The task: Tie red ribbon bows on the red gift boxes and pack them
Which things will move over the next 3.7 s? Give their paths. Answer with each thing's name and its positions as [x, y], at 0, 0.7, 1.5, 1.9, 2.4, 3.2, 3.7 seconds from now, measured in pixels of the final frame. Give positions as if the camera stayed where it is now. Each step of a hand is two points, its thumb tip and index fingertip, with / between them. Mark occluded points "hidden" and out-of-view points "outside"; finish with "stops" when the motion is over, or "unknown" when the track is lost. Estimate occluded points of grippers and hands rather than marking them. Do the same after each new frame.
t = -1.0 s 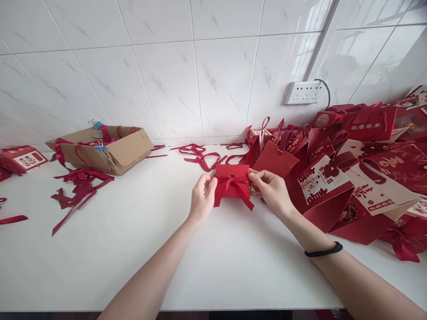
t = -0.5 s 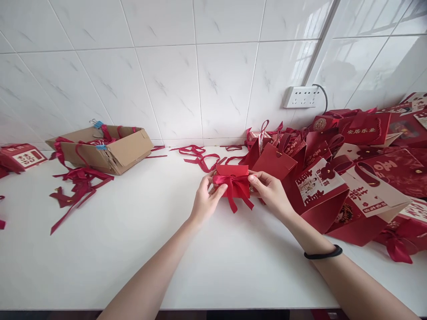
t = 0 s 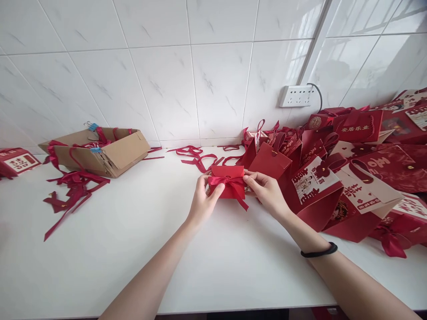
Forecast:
small red gift box with ribbon bow: [227, 182] [228, 179] [234, 177] [243, 167] [227, 181] stops
left hand: [221, 183]/[216, 180] [218, 184]/[211, 189] [218, 188]/[220, 193] [205, 189]/[212, 191] [217, 183]/[215, 177] [233, 203]/[242, 205] [221, 195]/[228, 197]
right hand: [244, 175]/[247, 186] [234, 196]/[244, 162] [232, 192]/[248, 163] [239, 186]/[260, 155] [234, 199]/[244, 163] [231, 202]/[246, 167] [230, 202]/[245, 166]

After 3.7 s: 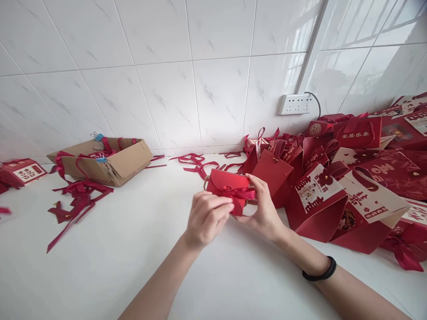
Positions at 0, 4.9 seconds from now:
pink-red gift box with bow and rope handle: [410, 231] [425, 216]
left hand: [225, 205]/[231, 206] [235, 220]/[243, 229]
right hand: [234, 211]/[247, 175] outside/[396, 186]

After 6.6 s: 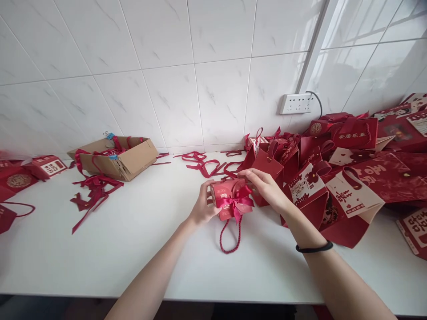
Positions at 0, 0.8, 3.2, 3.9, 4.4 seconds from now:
pink-red gift box with bow and rope handle: [230, 198] [224, 194] [219, 190] stops
left hand: [224, 205]/[217, 183] [215, 199]/[210, 183] [209, 195]/[206, 179] [209, 195]/[206, 177] [208, 195]/[205, 175]

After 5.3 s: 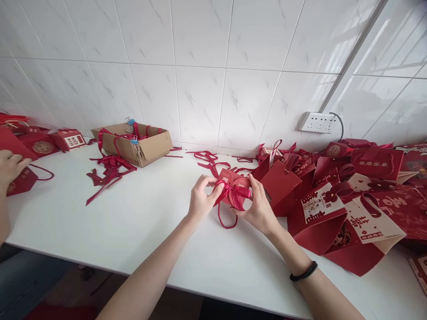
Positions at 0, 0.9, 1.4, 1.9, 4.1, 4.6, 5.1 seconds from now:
left hand: [222, 184]/[219, 186] [232, 209]/[239, 215] [231, 210]/[240, 216] [232, 207]/[236, 213] unknown

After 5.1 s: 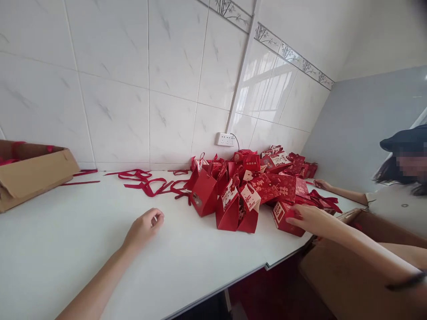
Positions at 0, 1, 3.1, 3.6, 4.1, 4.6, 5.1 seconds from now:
red floral triangular gift bag: [264, 188] [264, 188] [249, 193] [194, 219] [179, 212] [176, 221] [181, 226]
red gift bag with cream flap and cartoon couple: [249, 209] [235, 202] stops
right hand: [284, 218]/[289, 214] [240, 219]/[236, 218] [251, 179]/[251, 182] [189, 200]/[201, 215] [182, 192]/[186, 193] [182, 207]/[187, 194] [186, 202]/[185, 204]

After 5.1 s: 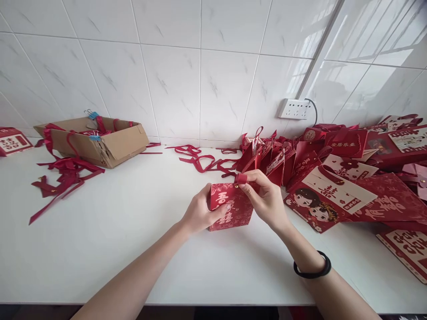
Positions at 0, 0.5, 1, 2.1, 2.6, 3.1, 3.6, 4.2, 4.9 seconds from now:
red floral triangular gift bag: [230, 206] [230, 206] [219, 189] [222, 211] [245, 213] [223, 196] [225, 202] [232, 193] [237, 190]
left hand: [228, 206]/[221, 196] [229, 206]/[221, 198] [216, 191]/[208, 186] [210, 184]/[206, 188] [205, 182]/[218, 185] [212, 183]/[221, 190] [217, 188]/[222, 200] [213, 185]/[216, 177] [209, 203]/[216, 168]
right hand: [240, 183]/[239, 185] [238, 182]/[242, 190] [234, 192]/[244, 175] [230, 191]/[225, 192] [238, 190]/[235, 201] [245, 186]/[238, 196] unknown

